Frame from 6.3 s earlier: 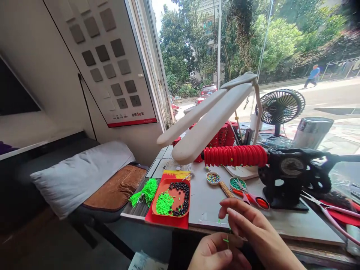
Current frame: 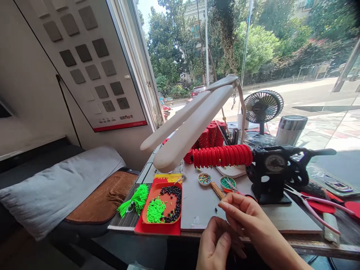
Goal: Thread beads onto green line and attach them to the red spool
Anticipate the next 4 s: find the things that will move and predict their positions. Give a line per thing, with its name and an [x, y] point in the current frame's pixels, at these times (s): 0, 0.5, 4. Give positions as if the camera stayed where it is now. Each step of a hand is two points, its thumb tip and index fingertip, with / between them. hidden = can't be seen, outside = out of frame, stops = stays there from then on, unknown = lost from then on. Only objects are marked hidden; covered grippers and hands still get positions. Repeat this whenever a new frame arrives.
left hand: [231, 233]/[234, 235] [230, 230]/[236, 239] [234, 202]/[231, 190]

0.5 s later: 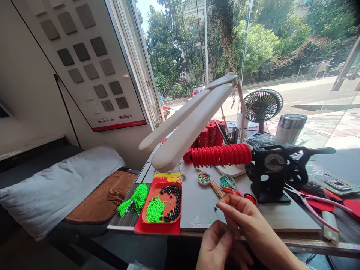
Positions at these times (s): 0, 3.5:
left hand: [230, 229]/[236, 239] [234, 201]/[231, 189]

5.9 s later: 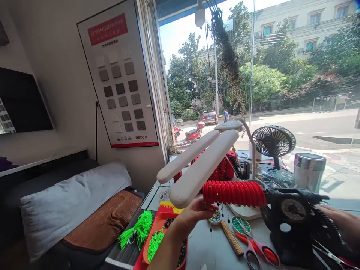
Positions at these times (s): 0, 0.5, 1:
left hand: [215, 216]/[217, 202] [206, 196]/[203, 180] [195, 190]/[195, 186]

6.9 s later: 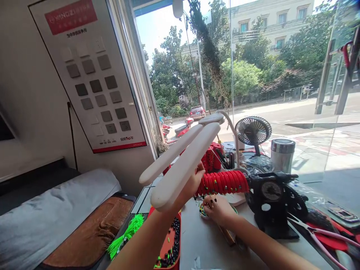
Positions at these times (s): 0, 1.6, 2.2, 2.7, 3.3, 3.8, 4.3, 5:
right hand: [202, 209]/[204, 205] [203, 207]/[205, 205] [204, 206]/[207, 206] [233, 188]/[240, 195] [200, 170]/[204, 171] [200, 169]/[205, 171] [201, 170]/[206, 173] [203, 172]/[205, 174]

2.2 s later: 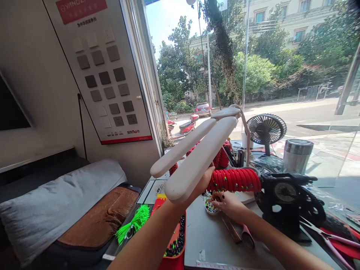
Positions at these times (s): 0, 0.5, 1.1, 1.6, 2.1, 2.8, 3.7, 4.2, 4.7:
right hand: [209, 201]/[212, 201] [244, 185]/[252, 193] [208, 166]/[212, 167] [208, 164]/[213, 167] [210, 166]/[215, 168] [212, 167]/[213, 170] [212, 170]/[214, 171] [208, 170]/[212, 170] [216, 167]/[217, 173]

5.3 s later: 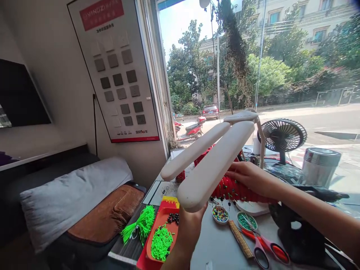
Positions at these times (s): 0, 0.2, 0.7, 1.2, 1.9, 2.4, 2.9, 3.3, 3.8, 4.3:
green line with beads: hidden hidden [223, 208] [224, 200] [220, 199] [223, 211] [220, 206] hidden hidden hidden
left hand: [209, 200]/[204, 195] [210, 199]/[206, 193] [207, 196]/[216, 188] [220, 194]/[225, 182] [222, 190]/[225, 189] unknown
right hand: [224, 172]/[223, 177] [225, 172]/[225, 178] [230, 221]/[227, 214] [226, 205]/[227, 217] [219, 199]/[220, 211] [224, 215]/[227, 229] [223, 217]/[221, 224] [225, 215]/[219, 218] [237, 186]/[232, 181] [225, 173]/[225, 178]

